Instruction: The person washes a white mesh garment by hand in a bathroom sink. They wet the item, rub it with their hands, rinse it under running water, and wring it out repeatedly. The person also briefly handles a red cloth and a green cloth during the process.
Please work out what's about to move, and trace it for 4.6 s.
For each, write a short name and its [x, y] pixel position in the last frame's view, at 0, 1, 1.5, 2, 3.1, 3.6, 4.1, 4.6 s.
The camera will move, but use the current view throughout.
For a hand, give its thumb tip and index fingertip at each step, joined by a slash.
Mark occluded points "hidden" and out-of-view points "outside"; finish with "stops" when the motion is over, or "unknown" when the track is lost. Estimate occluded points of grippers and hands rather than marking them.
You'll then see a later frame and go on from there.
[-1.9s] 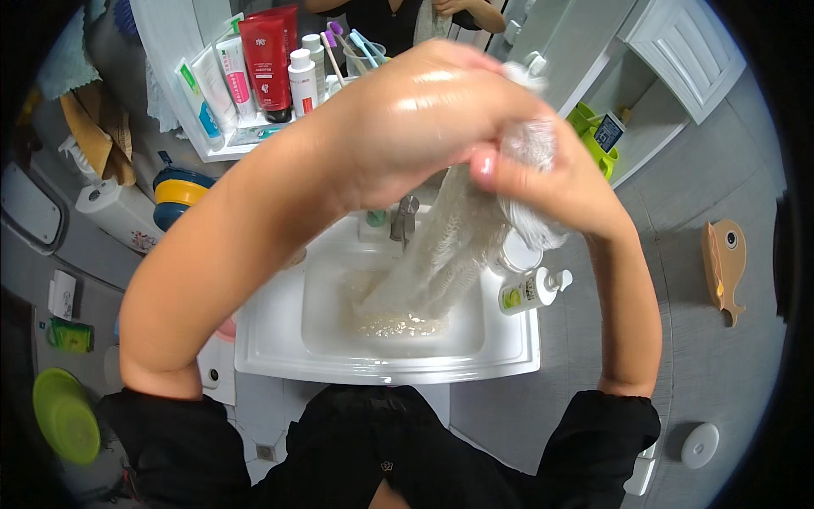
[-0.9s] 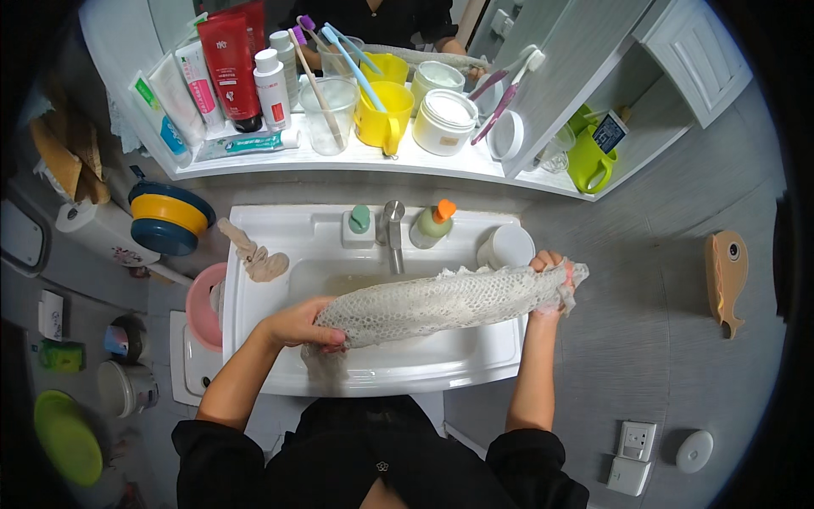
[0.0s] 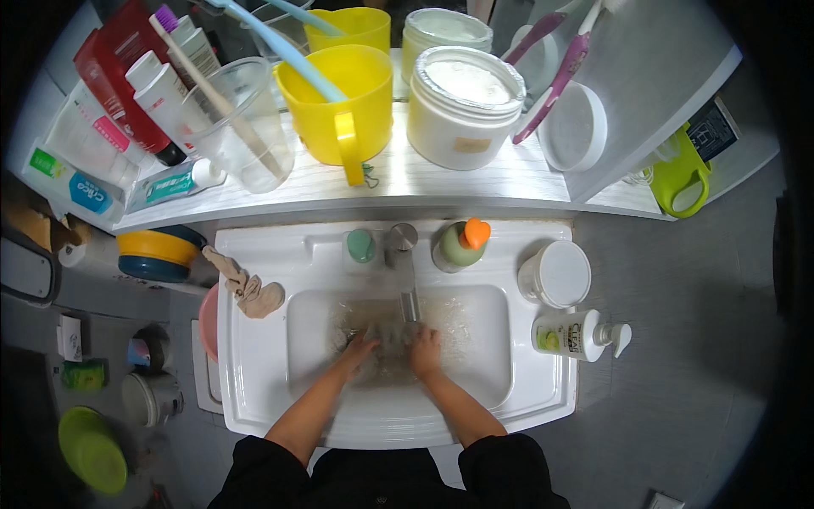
white mesh garment: [388, 346] [396, 353] [380, 347] [383, 360] [373, 333] [417, 340] [412, 345] [435, 349]
left hand: [376, 341]/[367, 332] [375, 365]/[364, 338] [373, 341]/[383, 336] [366, 360]/[384, 357] [376, 360]/[387, 350] [411, 353]/[418, 354] [389, 368]/[390, 351] [374, 379]/[375, 364]
right hand: [408, 345]/[411, 331] [420, 356]/[420, 335] [354, 369]/[354, 354] [390, 384]/[388, 353] [355, 391]/[353, 380] [408, 366]/[403, 347] [433, 332]/[426, 328] [467, 343]/[470, 332]

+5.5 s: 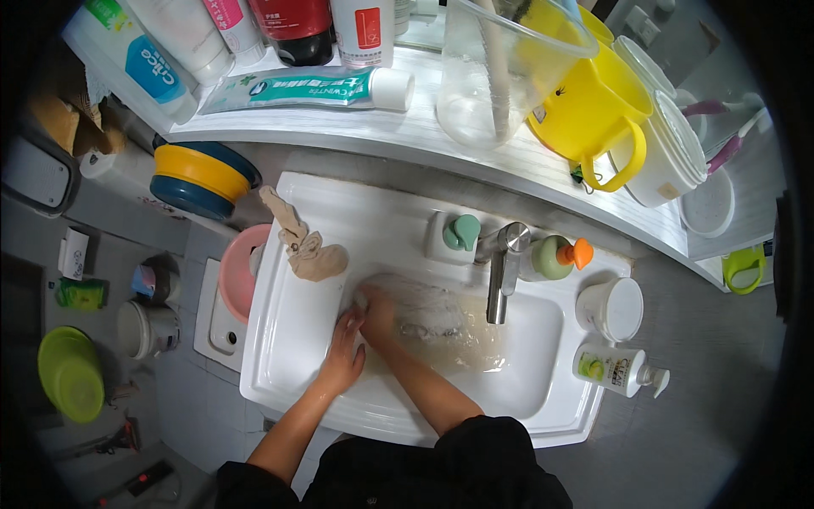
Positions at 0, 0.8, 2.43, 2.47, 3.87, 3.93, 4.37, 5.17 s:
white mesh garment: [413, 312] [405, 322] [440, 333] [431, 336] [444, 338] [445, 340] [432, 348] [428, 350]
left hand: [363, 350]/[367, 324] [312, 288]/[321, 265] [423, 324]/[410, 324] [421, 321]/[417, 324] [431, 361]/[430, 316] [433, 356]/[431, 317] [426, 342]/[417, 307] [396, 307]/[436, 306]
right hand: [359, 305]/[364, 291] [345, 312]/[347, 290] [454, 348]/[463, 323] [445, 352]/[453, 327] [458, 356]/[459, 324] [466, 348]/[468, 317] [451, 333]/[423, 325] [458, 355]/[410, 353]

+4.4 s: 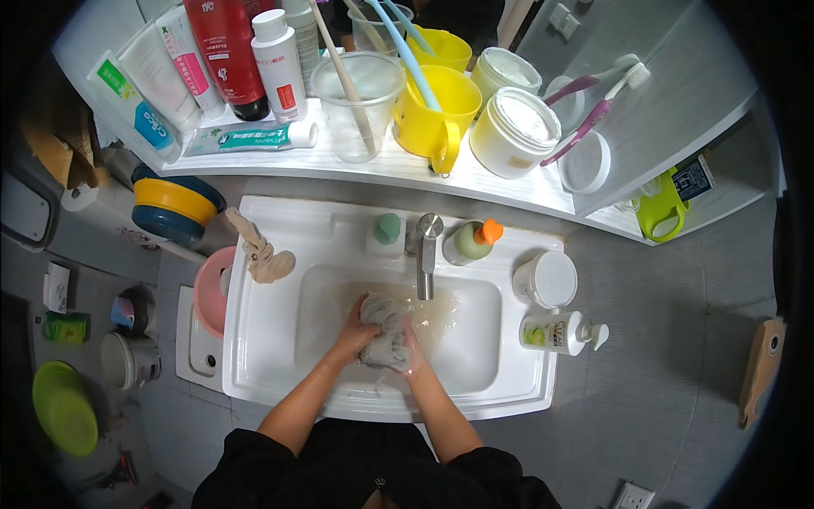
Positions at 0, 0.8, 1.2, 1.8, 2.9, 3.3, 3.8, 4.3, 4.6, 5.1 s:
white mesh garment: [384, 333] [372, 326] [372, 316] [368, 340] [329, 357] [308, 366] [331, 360] [354, 362] [372, 341] [376, 342]
left hand: [378, 328]/[368, 300] [342, 294]/[375, 291] [373, 297]/[362, 286] [336, 302]/[382, 294] [327, 348]/[326, 342] [304, 362]/[296, 352] [325, 367]/[320, 348] [357, 356]/[354, 339] [379, 316]/[373, 322] [378, 325]/[371, 321]
right hand: [398, 318]/[374, 315] [397, 327]/[356, 329] [358, 333]/[367, 322] [390, 341]/[358, 341] [384, 354]/[386, 331] [401, 337]/[399, 323] [375, 330]/[350, 342] [367, 377]/[344, 373] [362, 371]/[368, 366] [374, 359]/[387, 334]

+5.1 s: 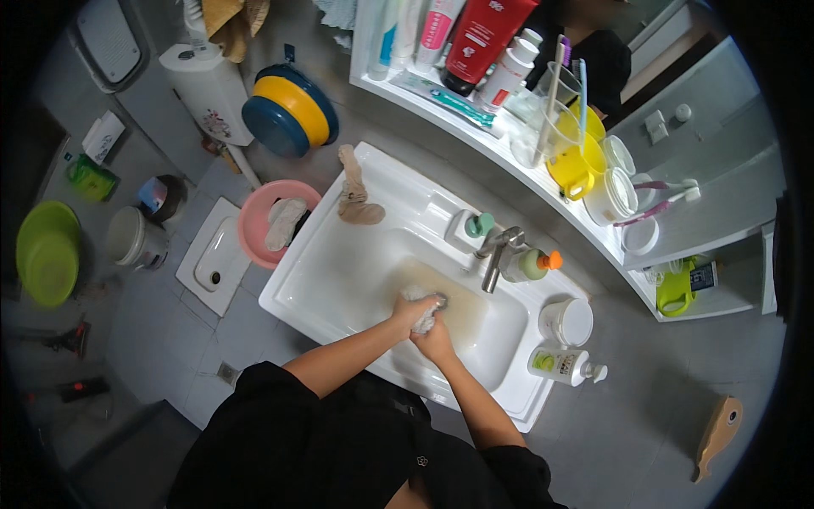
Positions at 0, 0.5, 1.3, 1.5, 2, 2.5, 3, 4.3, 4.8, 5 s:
white mesh garment: [421, 314] [320, 298] [229, 351] [237, 341] [238, 327] [272, 314] [291, 313] [295, 357] [312, 348] [313, 340]
left hand: [434, 299]/[425, 294] [317, 288]/[319, 279] [211, 346]/[219, 335] [219, 337]/[227, 326] [223, 320]/[229, 310] [253, 301]/[264, 292] [273, 299]/[286, 291] [279, 350]/[285, 341] [301, 340]/[308, 332] [307, 332]/[313, 323]
right hand: [411, 328]/[429, 312] [336, 318]/[334, 301] [303, 295]/[294, 278] [302, 320]/[290, 307] [333, 341]/[326, 324] [463, 404]/[465, 392] [426, 369]/[433, 363] [415, 296]/[423, 283] [419, 320]/[422, 319] [450, 309]/[442, 308]

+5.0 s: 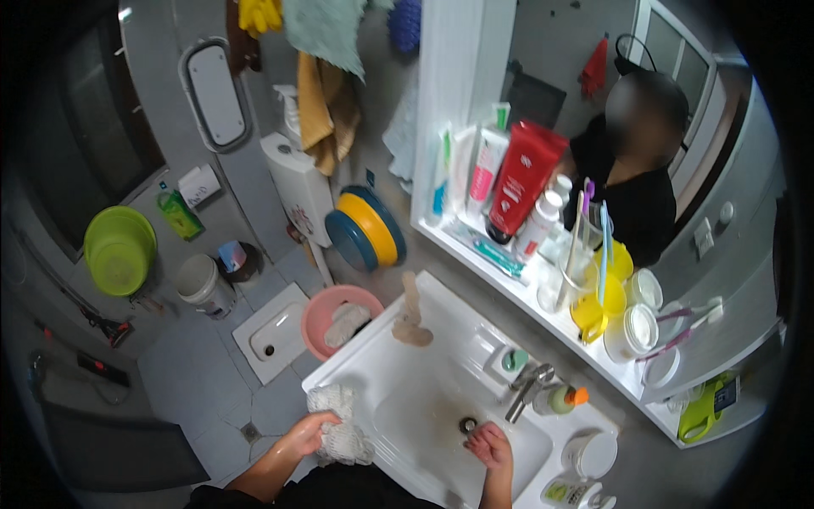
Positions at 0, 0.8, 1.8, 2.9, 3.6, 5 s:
white mesh garment: [340, 426] [311, 410] [314, 432] [281, 397] [361, 437] [349, 448]
green cloth: [326, 28] [326, 28] [321, 437] [361, 356] stops
metal drain stopper: [468, 425] [468, 425] [468, 425] [468, 425] [465, 425] [501, 445]
left hand: [337, 419]/[345, 413] [291, 387]/[312, 386] [331, 457]/[349, 433] [282, 358]/[297, 369] [362, 392]/[374, 406] [342, 405]/[355, 413]
right hand: [473, 432]/[466, 430] [340, 99]/[383, 62] [333, 456]/[328, 449] [375, 400]/[374, 387] [462, 433]/[470, 428] [498, 459]/[504, 448]

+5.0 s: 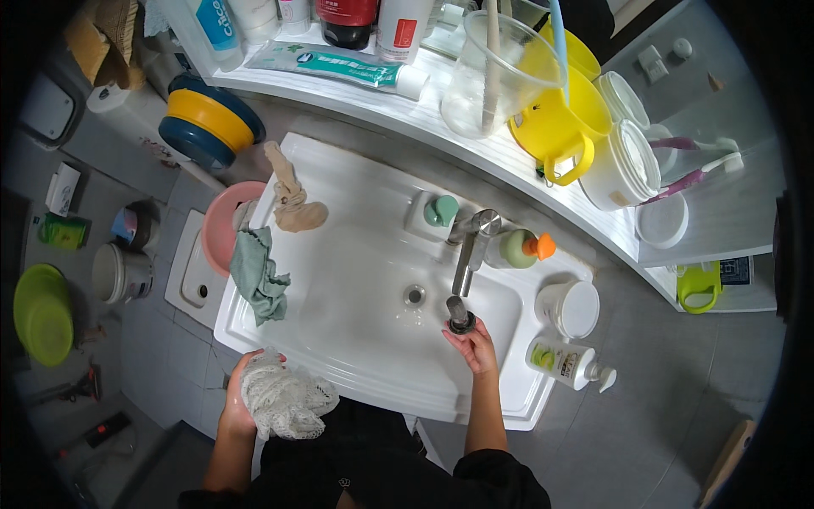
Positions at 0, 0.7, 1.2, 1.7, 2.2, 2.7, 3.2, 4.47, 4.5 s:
white mesh garment: [286, 400] [290, 407] [294, 405] [291, 401] [291, 389] [338, 329] [424, 324] [590, 386] [668, 379]
metal drain stopper: [459, 317] [428, 283] [425, 299] [416, 295] [414, 298] [414, 298] hidden hidden hidden
left hand: [253, 352]/[271, 355] [258, 361]/[278, 365] [265, 360]/[284, 364] [259, 358]/[279, 360] [255, 347]/[279, 347] [306, 299]/[334, 292] [373, 292]/[383, 273] outside unknown
right hand: [463, 332]/[465, 317] [435, 293]/[437, 286] [431, 307]/[432, 292] [417, 301]/[425, 306] [431, 323]/[425, 332] [470, 298]/[460, 279] [516, 327]/[508, 325] [748, 365]/[748, 351] unknown

